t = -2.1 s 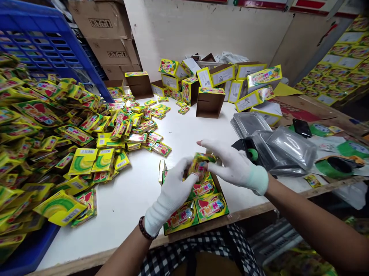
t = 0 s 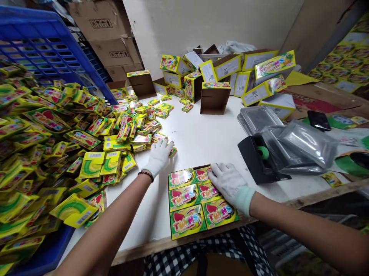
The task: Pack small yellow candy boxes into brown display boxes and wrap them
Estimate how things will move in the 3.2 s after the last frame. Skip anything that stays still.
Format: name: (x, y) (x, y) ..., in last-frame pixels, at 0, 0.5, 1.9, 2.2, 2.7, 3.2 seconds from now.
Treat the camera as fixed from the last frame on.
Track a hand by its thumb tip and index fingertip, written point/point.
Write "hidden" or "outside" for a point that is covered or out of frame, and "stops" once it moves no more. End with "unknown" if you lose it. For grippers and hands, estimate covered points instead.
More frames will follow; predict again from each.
small yellow candy box: (170, 151) (160, 150) (185, 167) (204, 174) (204, 173) hidden
left hand: (168, 153)/(174, 145) (165, 157)/(157, 145) (174, 168)/(177, 159) (192, 165)/(192, 157) (200, 174)/(198, 161) (206, 189)/(202, 170)
right hand: (217, 179)/(210, 174) (214, 180)/(209, 178) (209, 173)/(205, 158) (205, 162)/(202, 163) (202, 171)/(200, 165) (202, 176)/(199, 167)

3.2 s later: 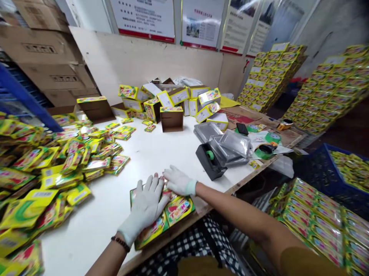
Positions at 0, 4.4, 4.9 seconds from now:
clear plastic lid: hidden (197, 140) (159, 198)
left hand: (169, 197)/(165, 182) (151, 182)/(144, 161) (135, 179)/(134, 177)
right hand: (165, 188)/(162, 180) (207, 147)/(208, 148) (170, 167)/(167, 167)

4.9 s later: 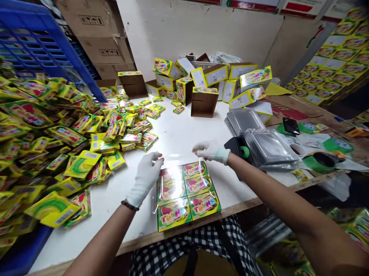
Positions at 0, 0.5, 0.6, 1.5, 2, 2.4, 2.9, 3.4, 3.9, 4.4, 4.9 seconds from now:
clear plastic lid: (182, 182) (188, 194) (188, 192) (187, 194) (188, 193) (193, 190) (192, 191) (192, 190) (187, 194) stops
left hand: (162, 158)/(161, 155) (192, 181)/(189, 171) (205, 184)/(201, 170) (208, 185)/(206, 167) (208, 171)/(209, 160) (208, 170)/(210, 161) (206, 168)/(209, 160) (215, 180)/(215, 176) (219, 185)/(213, 178) (218, 186)/(211, 178) (215, 174)/(214, 175)
right hand: (197, 153)/(194, 153) (203, 162)/(198, 163) (204, 162)/(198, 161) (211, 189)/(212, 184) (221, 201)/(217, 185) (218, 180)/(214, 170) (215, 180)/(214, 163) (224, 204)/(220, 190) (272, 166)/(267, 165) (267, 175)/(266, 179) (254, 184)/(254, 187)

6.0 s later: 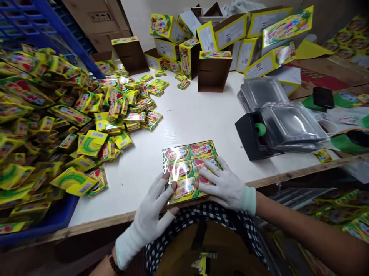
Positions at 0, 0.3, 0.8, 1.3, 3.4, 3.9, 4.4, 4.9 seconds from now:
filled candy display box: (191, 172) (194, 174) (197, 157) (201, 143) (199, 138) (198, 143) stops
clear plastic lid: (191, 170) (193, 173) (196, 156) (201, 141) (200, 136) (198, 141) stops
left hand: (174, 204)/(176, 183) (166, 185)/(164, 180) (181, 189)/(187, 188) (193, 173)/(197, 172) (179, 135)/(177, 132) (180, 162)/(181, 155) (178, 162)/(175, 157) unknown
right hand: (208, 198)/(195, 184) (182, 208)/(169, 192) (196, 190)/(187, 180) (273, 142)/(271, 146) unknown

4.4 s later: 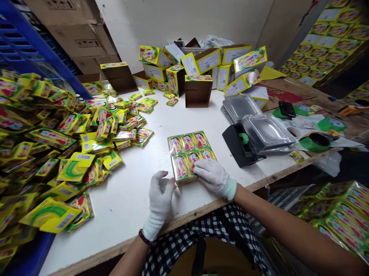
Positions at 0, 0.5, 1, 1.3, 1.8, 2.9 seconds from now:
filled candy display box: (192, 156) (191, 157) (191, 157) (191, 157) (191, 156) (197, 148)
clear plastic lid: (192, 155) (191, 156) (191, 156) (191, 156) (191, 155) (197, 146)
right hand: (198, 176)/(192, 172) (196, 178)/(191, 175) (186, 183)/(177, 177) (185, 185)/(178, 176) (205, 176)/(197, 174) unknown

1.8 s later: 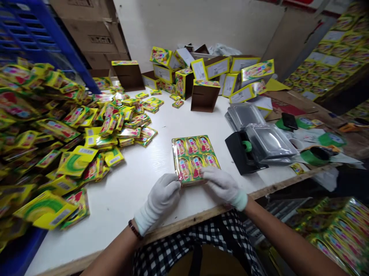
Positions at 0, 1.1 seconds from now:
filled candy display box: (195, 159) (202, 151)
clear plastic lid: (195, 158) (202, 149)
left hand: (175, 184)/(180, 186) (188, 173)/(193, 174)

